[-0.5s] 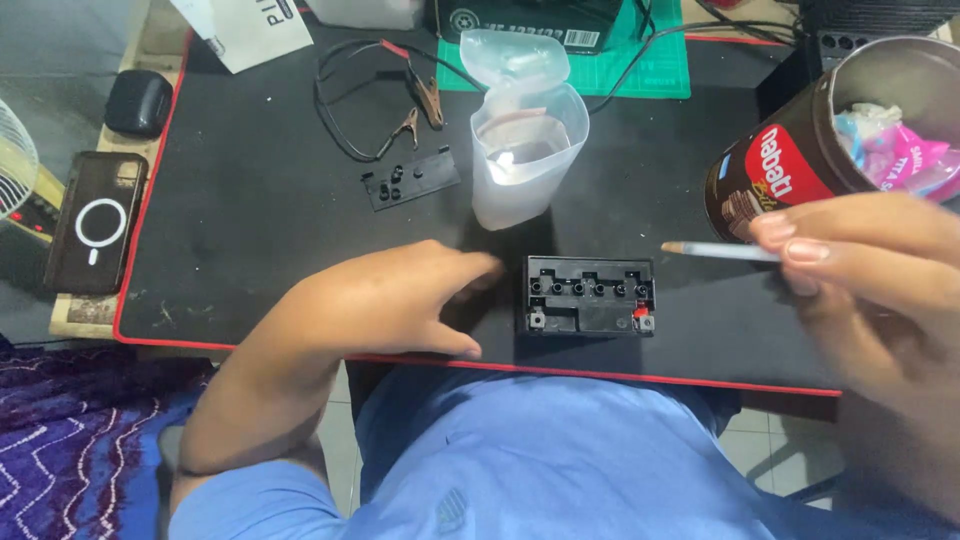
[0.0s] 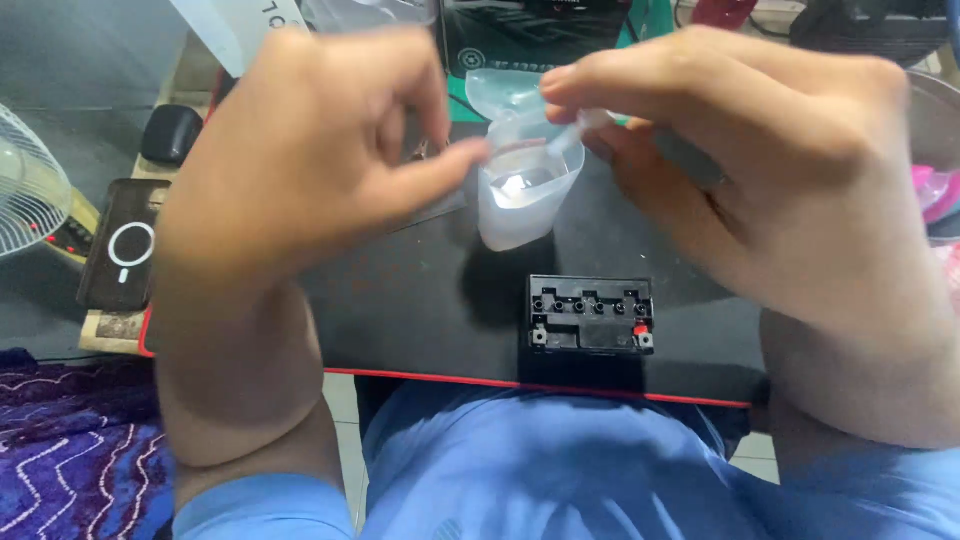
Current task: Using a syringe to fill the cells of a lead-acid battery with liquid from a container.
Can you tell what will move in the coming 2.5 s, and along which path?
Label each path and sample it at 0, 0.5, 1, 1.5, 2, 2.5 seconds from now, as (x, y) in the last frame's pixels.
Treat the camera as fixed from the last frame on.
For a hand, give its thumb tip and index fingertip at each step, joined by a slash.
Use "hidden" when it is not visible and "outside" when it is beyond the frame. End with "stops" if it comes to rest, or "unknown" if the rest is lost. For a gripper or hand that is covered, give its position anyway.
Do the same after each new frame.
small clear plastic syringe: (562, 141) (539, 96) (530, 107) (516, 111) (521, 98) (532, 96)
left hand: (478, 164)/(424, 147) (530, 121)/(529, 93) (532, 125)/(531, 110) (526, 122)/(511, 76) (527, 110)/(514, 80) (533, 117)/(529, 98)
right hand: (611, 101)/(564, 97) (551, 75)/(532, 78) (535, 80)/(516, 86) (523, 80)/(490, 71) (527, 53)/(512, 55) (544, 26)/(535, 38)

